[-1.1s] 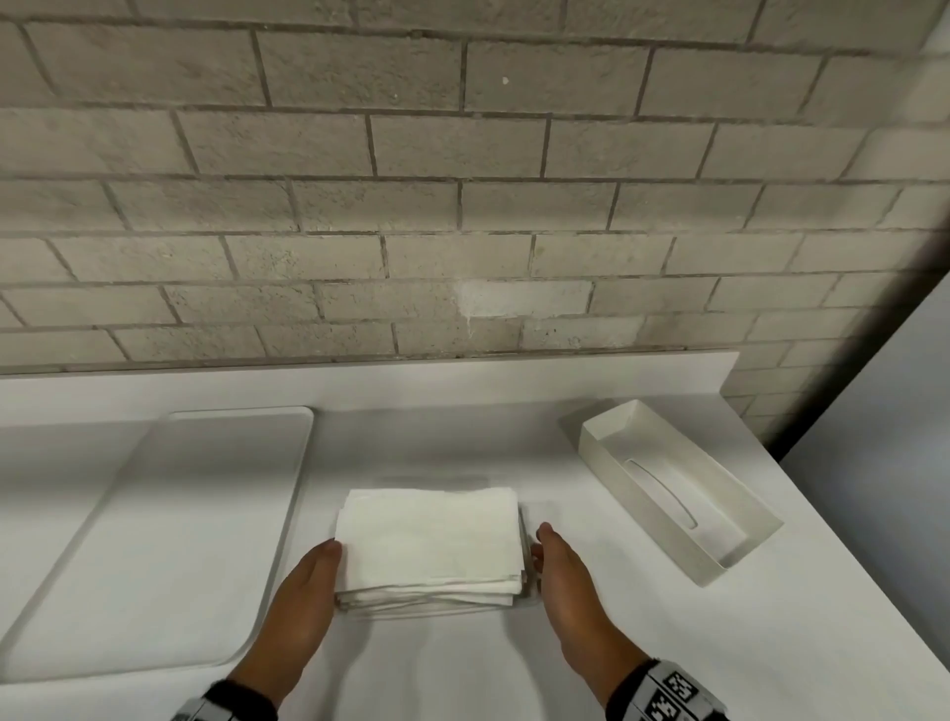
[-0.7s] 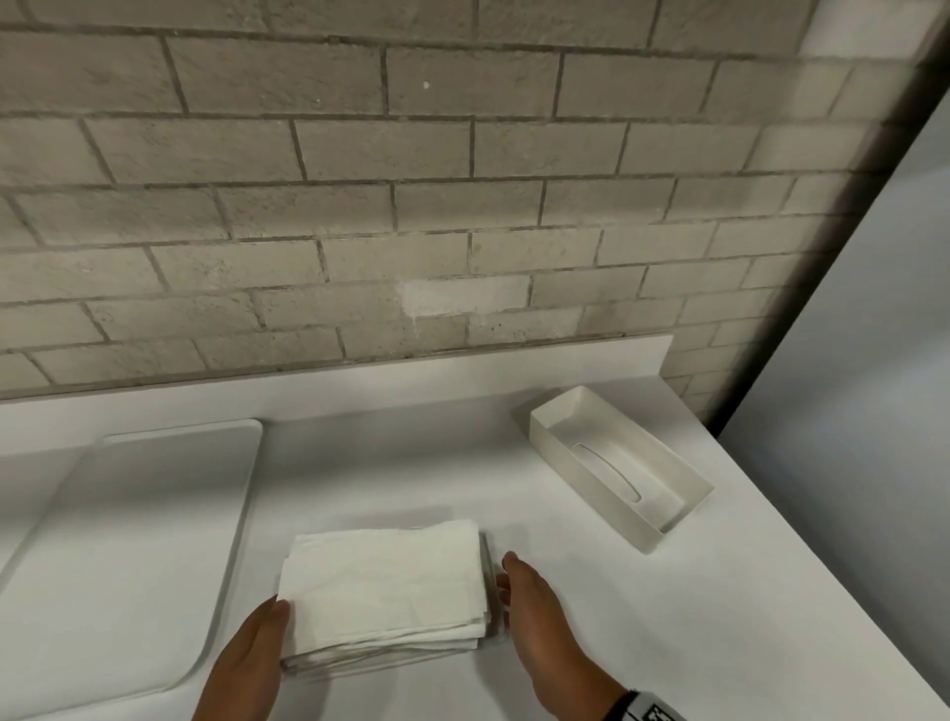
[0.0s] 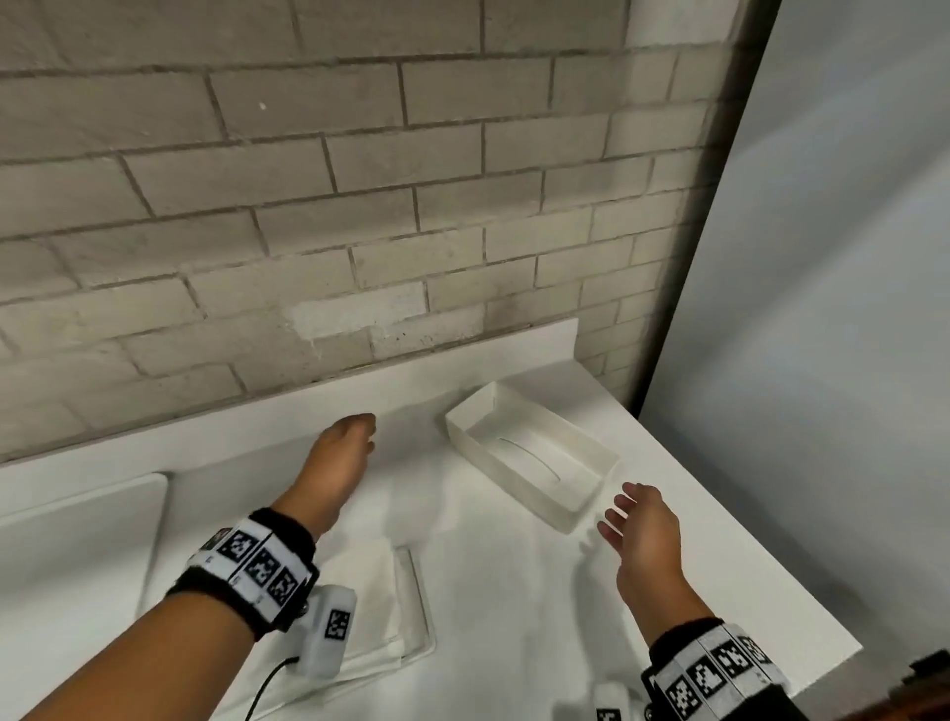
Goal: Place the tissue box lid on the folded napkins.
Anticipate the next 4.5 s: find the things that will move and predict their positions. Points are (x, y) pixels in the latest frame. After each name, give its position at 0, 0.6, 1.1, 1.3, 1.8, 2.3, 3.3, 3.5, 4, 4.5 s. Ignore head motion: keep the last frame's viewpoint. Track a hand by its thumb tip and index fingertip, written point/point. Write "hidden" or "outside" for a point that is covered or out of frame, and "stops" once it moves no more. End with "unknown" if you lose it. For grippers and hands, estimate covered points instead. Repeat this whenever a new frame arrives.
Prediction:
white tissue box lid: (530, 453) (538, 452) (535, 446) (501, 408) (304, 447) (253, 605) (298, 624) stops
left hand: (371, 417)/(376, 417) (474, 392)/(458, 404) (468, 396)/(463, 402) (413, 373)/(416, 374) (108, 465)/(152, 445) (110, 669)/(103, 653) (188, 672)/(179, 656) (185, 672)/(181, 657) (186, 677)/(186, 664) (188, 610)/(188, 600)
right hand: (637, 496)/(619, 487) (600, 485)/(594, 482) (601, 455)/(589, 460) (603, 424)/(569, 428) (427, 436)/(425, 396) (380, 570)/(378, 524) (395, 578)/(384, 547) (392, 577)/(386, 548) (397, 580)/(394, 555) (375, 520)/(391, 550)

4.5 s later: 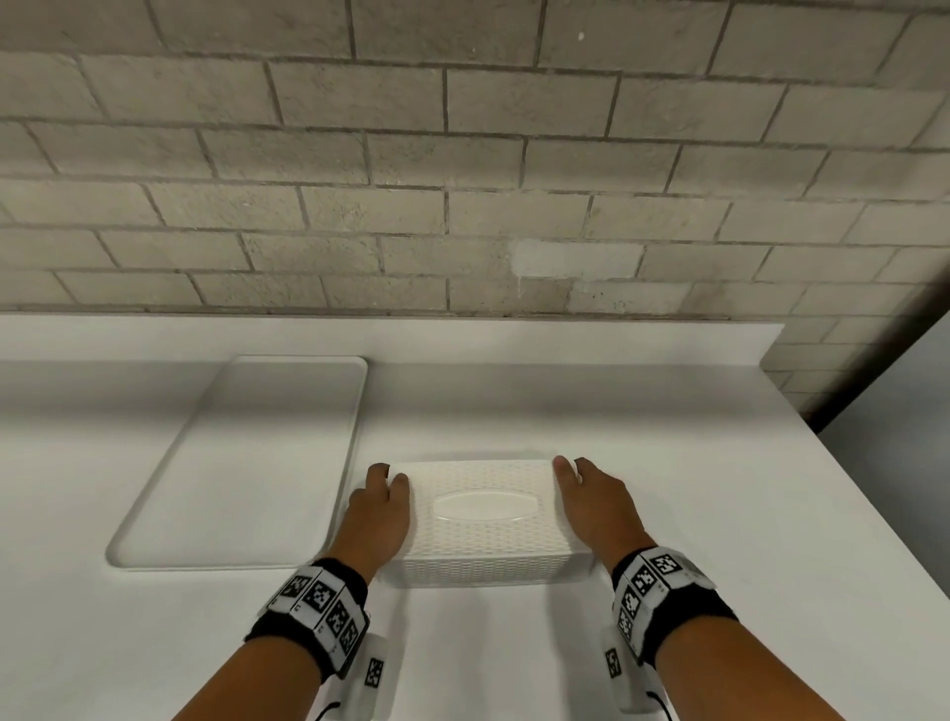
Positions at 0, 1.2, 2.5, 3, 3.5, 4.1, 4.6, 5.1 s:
left hand: (400, 474)/(393, 466) (397, 475)/(404, 486) (443, 494)/(450, 505) (475, 508)/(473, 491) (457, 497)/(459, 491) (477, 513)/(474, 488) (473, 487)/(473, 495) (423, 585)/(382, 502)
right hand: (562, 456)/(566, 487) (570, 475)/(573, 485) (521, 503)/(511, 507) (493, 508)/(492, 490) (509, 499)/(508, 490) (494, 509)/(494, 482) (490, 486)/(494, 487) (557, 591)/(571, 490)

